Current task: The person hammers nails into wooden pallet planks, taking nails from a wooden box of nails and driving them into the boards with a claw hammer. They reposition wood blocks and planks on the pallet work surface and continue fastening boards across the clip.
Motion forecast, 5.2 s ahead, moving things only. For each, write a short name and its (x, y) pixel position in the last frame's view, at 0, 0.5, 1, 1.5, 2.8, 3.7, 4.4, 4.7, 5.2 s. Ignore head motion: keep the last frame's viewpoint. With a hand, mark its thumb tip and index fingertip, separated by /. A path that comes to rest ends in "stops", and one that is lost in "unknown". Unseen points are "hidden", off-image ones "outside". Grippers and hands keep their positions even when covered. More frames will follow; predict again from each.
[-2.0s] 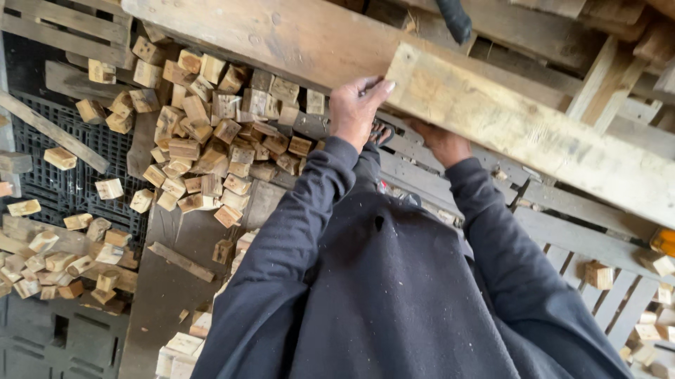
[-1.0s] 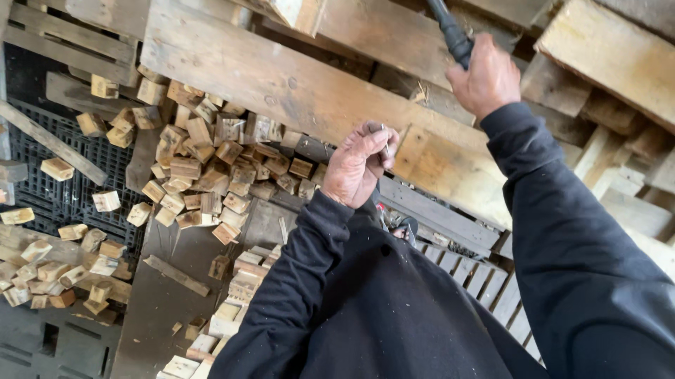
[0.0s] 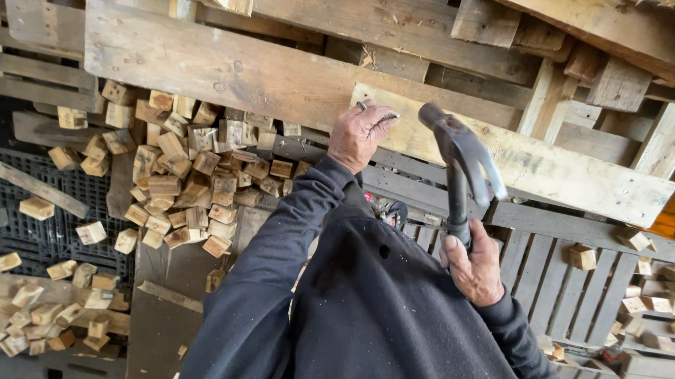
pale wooden plank with blocks: (512, 160) (512, 160) (512, 160) (512, 160) (512, 160) (512, 160) (512, 160) (512, 160) (493, 143)
claw hammer: (457, 184) (475, 183) (444, 169) (439, 170) (568, 170) (430, 162) (437, 176) (457, 171) (518, 157)
small bunch of nails: (371, 114) (347, 94) (330, 74) (329, 74) (327, 70) (328, 107) (335, 116) (312, 110) hidden
left hand: (395, 122)/(392, 114) (376, 95)/(377, 94) (350, 57)/(344, 65) (347, 56)/(343, 61) (332, 52)/(332, 60) (361, 104)/(359, 100) (367, 122)/(368, 114) (359, 134)/(348, 101) (366, 136)/(368, 77)
right hand: (444, 234)/(447, 228) (462, 237)/(454, 232) (455, 212)/(454, 212) (450, 208)/(449, 209) (479, 211)/(478, 196) (436, 206)/(434, 208) (432, 218)/(435, 214) (455, 226)/(456, 219) (502, 230)/(483, 222)

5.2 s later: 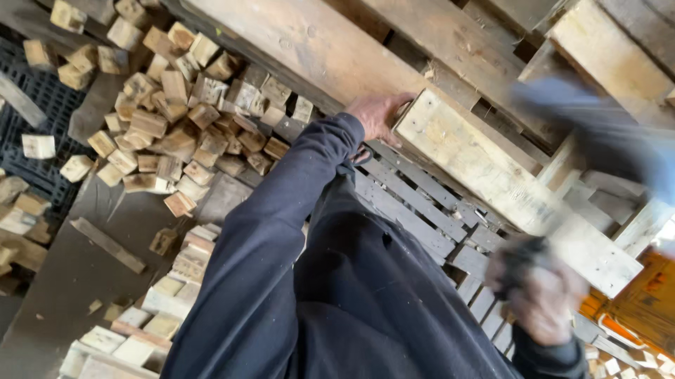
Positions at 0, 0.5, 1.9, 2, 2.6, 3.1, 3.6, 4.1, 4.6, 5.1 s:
pale wooden plank with blocks: (514, 192) (508, 183) (517, 207) (518, 208) (508, 220) (508, 220) (457, 219) (452, 329) (431, 376) outside
claw hammer: (564, 205) (609, 182) (457, 190) (462, 170) (464, 27) (464, 27) hidden hidden hidden hidden
left hand: (398, 149)/(419, 96) (396, 146)/(415, 94) (397, 151)/(415, 103) (393, 154)/(414, 106) (374, 61)/(379, 46) (457, 29)/(458, 12) (455, 194)/(452, 180) (455, 300)/(457, 289) (443, 358)/(450, 353) (401, 352)/(398, 340)
right hand: (528, 264)/(505, 255) (541, 256)/(527, 249) (456, 225)/(450, 232) (459, 206)/(455, 210) (449, 110)/(455, 90) (498, 238)/(518, 236) (427, 268)/(428, 266) (422, 326)/(406, 313) (429, 340)/(430, 322) outside

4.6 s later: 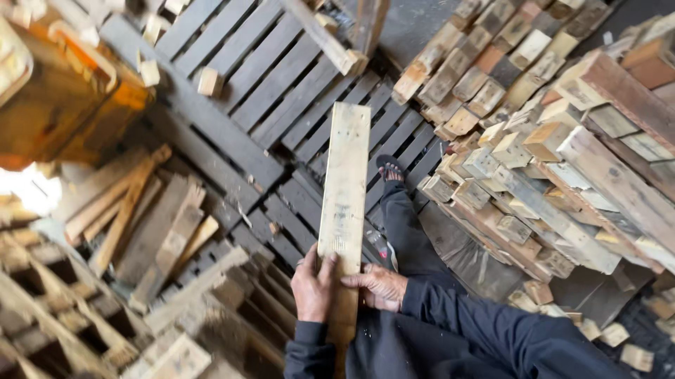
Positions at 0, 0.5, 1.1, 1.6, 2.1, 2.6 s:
pale wooden plank with blocks: (343, 216) (403, 121) (457, 33) (454, 44) stops
left hand: (332, 255)/(317, 242) (351, 185)/(347, 185) (416, 78)/(413, 81) (412, 81)/(409, 82) (404, 109)/(392, 110) (355, 179)/(363, 182)
right hand: (344, 277)/(331, 273) (401, 129)/(390, 130) (454, 39)/(450, 41) (434, 78)/(434, 81) (410, 111)/(407, 115) (361, 169)/(357, 165)

